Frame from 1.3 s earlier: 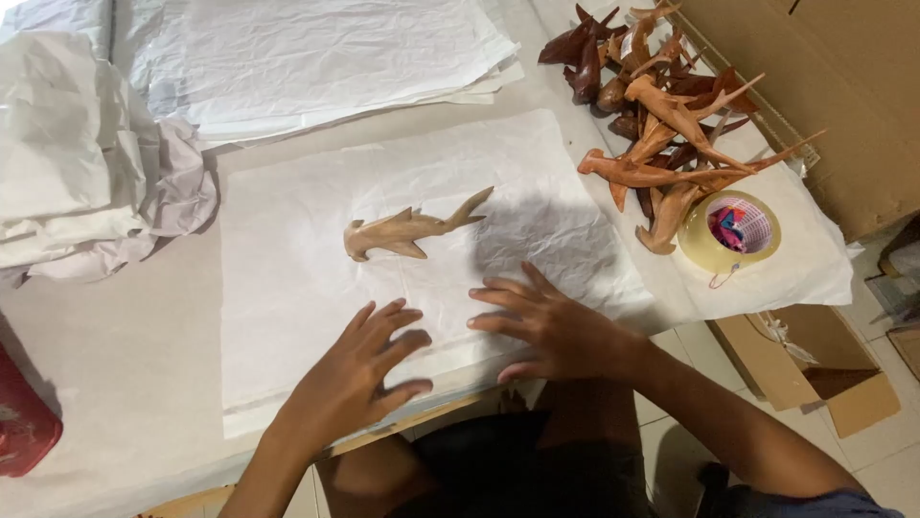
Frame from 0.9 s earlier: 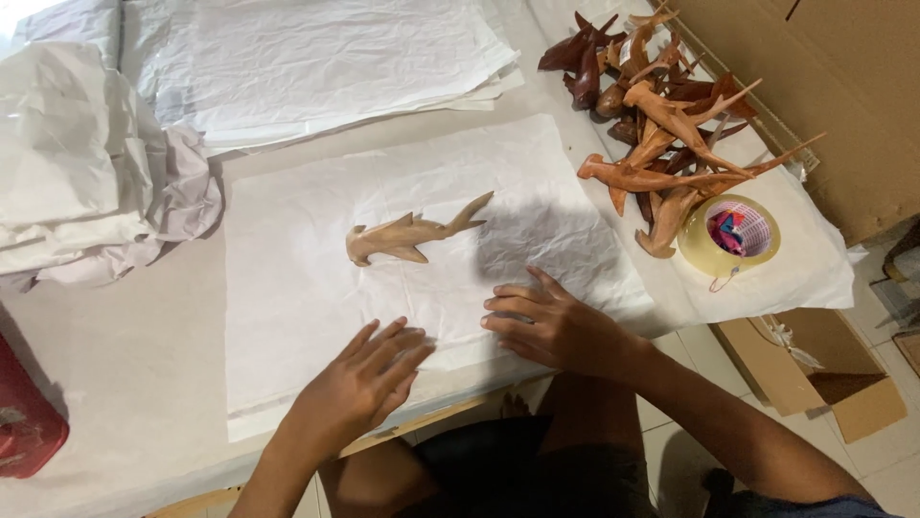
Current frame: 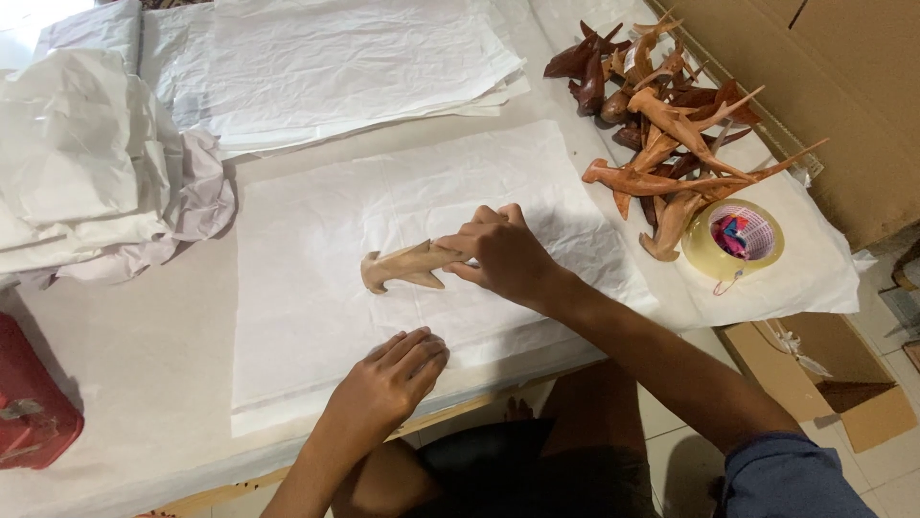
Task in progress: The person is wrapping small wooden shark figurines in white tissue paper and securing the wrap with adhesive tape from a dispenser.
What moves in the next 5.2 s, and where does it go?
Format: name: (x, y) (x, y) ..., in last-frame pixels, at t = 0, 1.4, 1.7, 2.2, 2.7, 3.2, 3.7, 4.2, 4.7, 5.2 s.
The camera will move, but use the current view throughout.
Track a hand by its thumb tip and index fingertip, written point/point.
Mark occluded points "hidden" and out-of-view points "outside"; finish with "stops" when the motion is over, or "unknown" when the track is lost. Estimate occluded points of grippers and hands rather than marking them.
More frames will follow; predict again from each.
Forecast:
white tissue paper sheet: (424, 292) (419, 220) (422, 219) (417, 220) (430, 224) (423, 225) (425, 220) (416, 216) (416, 230) (419, 232)
left hand: (430, 367)/(444, 356) (388, 208)/(394, 198) (384, 216)/(391, 208) (382, 214)/(386, 201) (431, 271)/(441, 225) (442, 269)/(444, 218) (435, 266)/(435, 218) (434, 266)/(433, 218) (434, 263)/(431, 216) (419, 266)/(417, 250)
right hand: (452, 267)/(441, 246) (491, 189)/(492, 197) (498, 192)/(495, 183) (449, 248)/(441, 218) (455, 250)/(457, 198) (447, 243)/(455, 209) (440, 168)/(439, 158) (425, 168)/(426, 148) (416, 189)/(420, 182) (450, 229)/(444, 228)

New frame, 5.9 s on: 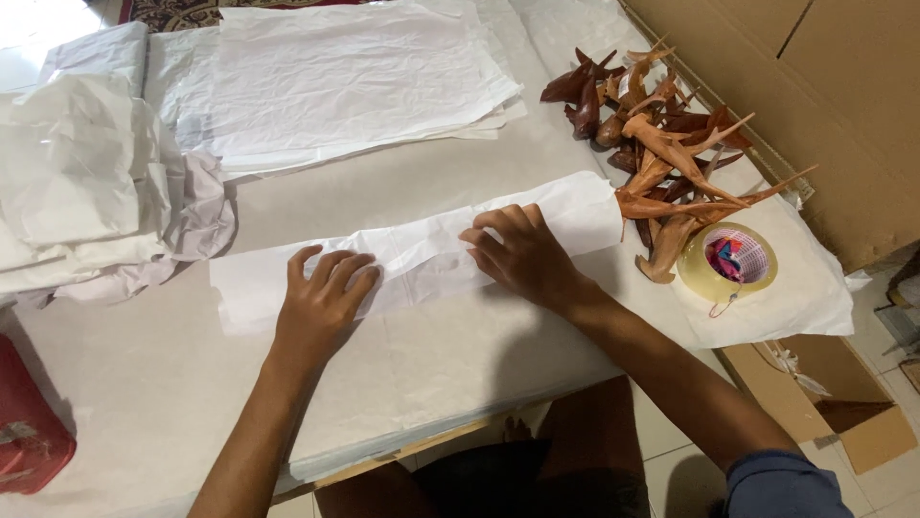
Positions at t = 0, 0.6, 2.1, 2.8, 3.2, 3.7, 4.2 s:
white tissue paper sheet: (420, 256) (422, 258) (428, 259) (435, 258) (440, 261) (438, 257) (432, 259)
left hand: (367, 283)/(376, 270) (363, 293)/(372, 279) (453, 277)/(459, 235) (447, 267)/(457, 237) (438, 262)/(457, 237) (432, 262)/(462, 243) (428, 264)/(463, 248)
right hand: (475, 245)/(471, 241) (498, 239)/(492, 242) (535, 283)/(530, 264) (541, 274)/(542, 267) (540, 252)/(538, 249) (546, 235)/(545, 231) (540, 216)/(547, 224)

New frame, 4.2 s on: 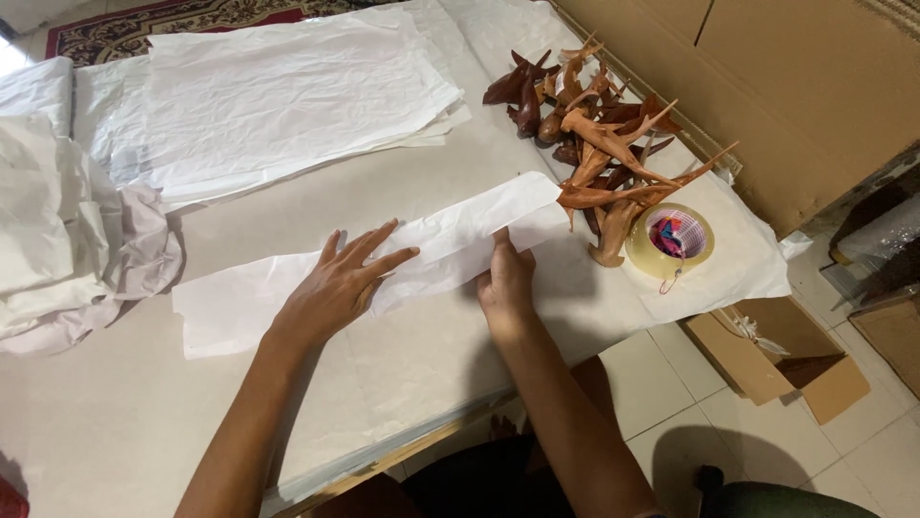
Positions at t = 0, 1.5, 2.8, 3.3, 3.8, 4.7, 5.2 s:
white tissue paper sheet: (391, 269) (388, 269) (339, 280) (337, 282) (338, 280) (332, 280) (328, 283)
left hand: (386, 274)/(419, 254) (393, 279)/(424, 262) (407, 284)/(417, 278) (403, 310)/(385, 296) (384, 290)/(390, 278) (389, 285)/(410, 273) (381, 305)/(399, 280)
right hand: (491, 215)/(501, 223) (474, 206)/(501, 220) (448, 275)/(405, 238) (439, 281)/(391, 248) (422, 304)/(398, 242) (415, 285)/(399, 239) (408, 289)/(390, 241)

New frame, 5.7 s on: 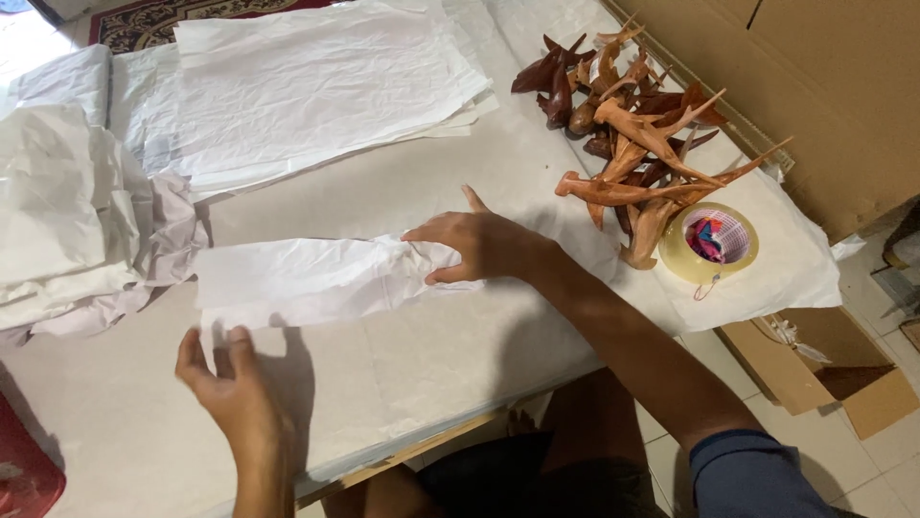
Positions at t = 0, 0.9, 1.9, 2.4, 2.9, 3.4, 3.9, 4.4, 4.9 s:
white tissue paper sheet: (342, 276) (334, 272) (404, 262) (401, 259) (401, 253) (394, 249) (394, 236) (399, 236) (398, 229)
white tissue paper sheet: (325, 83) (325, 83) (325, 83) (437, 128) (369, 103) (327, 94) (340, 86) stops
left hand: (237, 331)/(201, 330) (278, 290)/(275, 293) (402, 290)/(422, 250) (331, 194)/(277, 138) (249, 75)/(209, 81) (206, 87)/(190, 90) (215, 121)/(208, 99) (260, 103)/(242, 100) (281, 105)/(269, 85)
right hand: (431, 283)/(407, 239) (428, 276)/(379, 253) (440, 267)/(406, 237) (420, 277)/(409, 247) (418, 276)/(406, 243) (420, 272)/(407, 241) (419, 261)/(409, 234) (420, 260)/(411, 235) (420, 250)/(411, 233)

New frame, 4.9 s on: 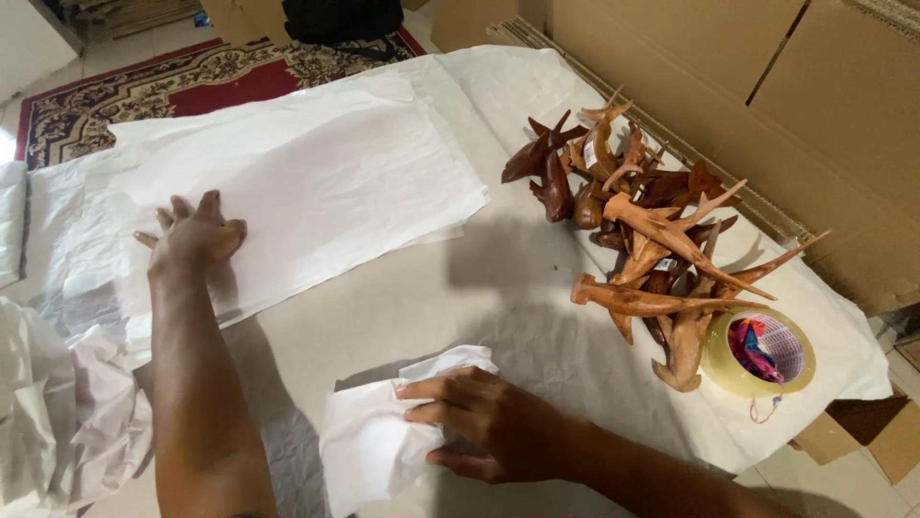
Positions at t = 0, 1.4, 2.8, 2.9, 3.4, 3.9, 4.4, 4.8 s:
white tissue paper sheet: (395, 424) (413, 438) (417, 451) (416, 451) (414, 441) stops
white tissue paper sheet: (302, 194) (281, 238) stops
left hand: (233, 228)/(218, 204) (424, 479)/(411, 406) (411, 491)/(398, 438) (411, 491)/(398, 438) (409, 482)/(398, 426) (410, 468)/(397, 417) stops
right hand: (429, 460)/(412, 421) (434, 476)/(411, 423) outside outside outside outside outside outside

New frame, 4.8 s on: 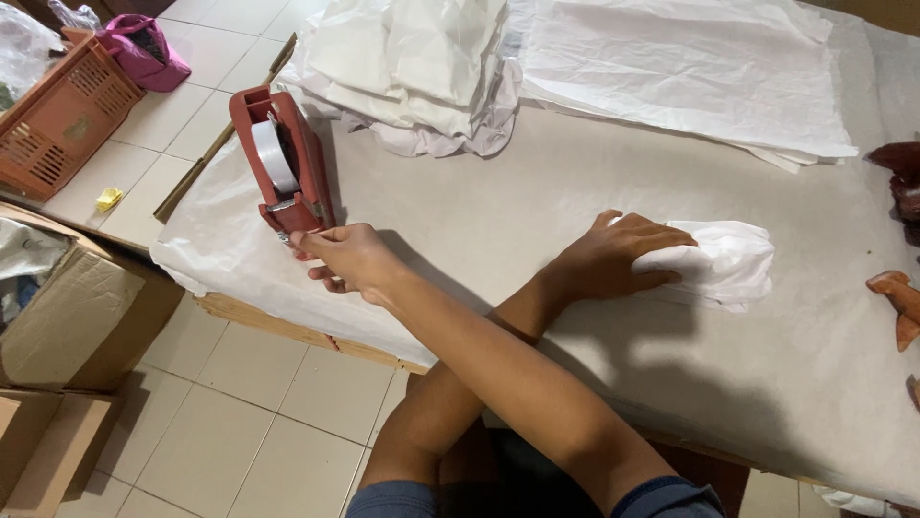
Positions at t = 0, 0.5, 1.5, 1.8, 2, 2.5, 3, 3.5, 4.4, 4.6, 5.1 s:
white tissue paper sheet: (704, 262) (707, 262) (711, 264) (710, 264) (712, 265) (707, 259) (668, 251) (704, 274) (691, 266) stops
strip of clear adhesive tape: (292, 230) (288, 236) (287, 223) (285, 226) (285, 226) (304, 245) (682, 275) (738, 263) (713, 264) (708, 263) (705, 263)
left hand: (673, 280)/(693, 243) (674, 281)/(694, 243) (678, 283)/(697, 248) (678, 282)/(697, 246) (679, 284)/(698, 246) (677, 281)/(691, 242) (641, 284)/(672, 245) (664, 291)/(690, 250) (656, 286)/(677, 245) (657, 286)/(678, 246) (651, 286)/(665, 237)
right hand: (293, 235)/(304, 247) (286, 245)/(315, 235) (283, 218)/(291, 215) (279, 218)/(289, 219) (280, 224)/(291, 226) (318, 257)/(317, 242) (686, 283)/(676, 265) (753, 258)/(724, 245) (732, 258)/(691, 247) (727, 255)/(686, 242) (722, 258)/(674, 235)

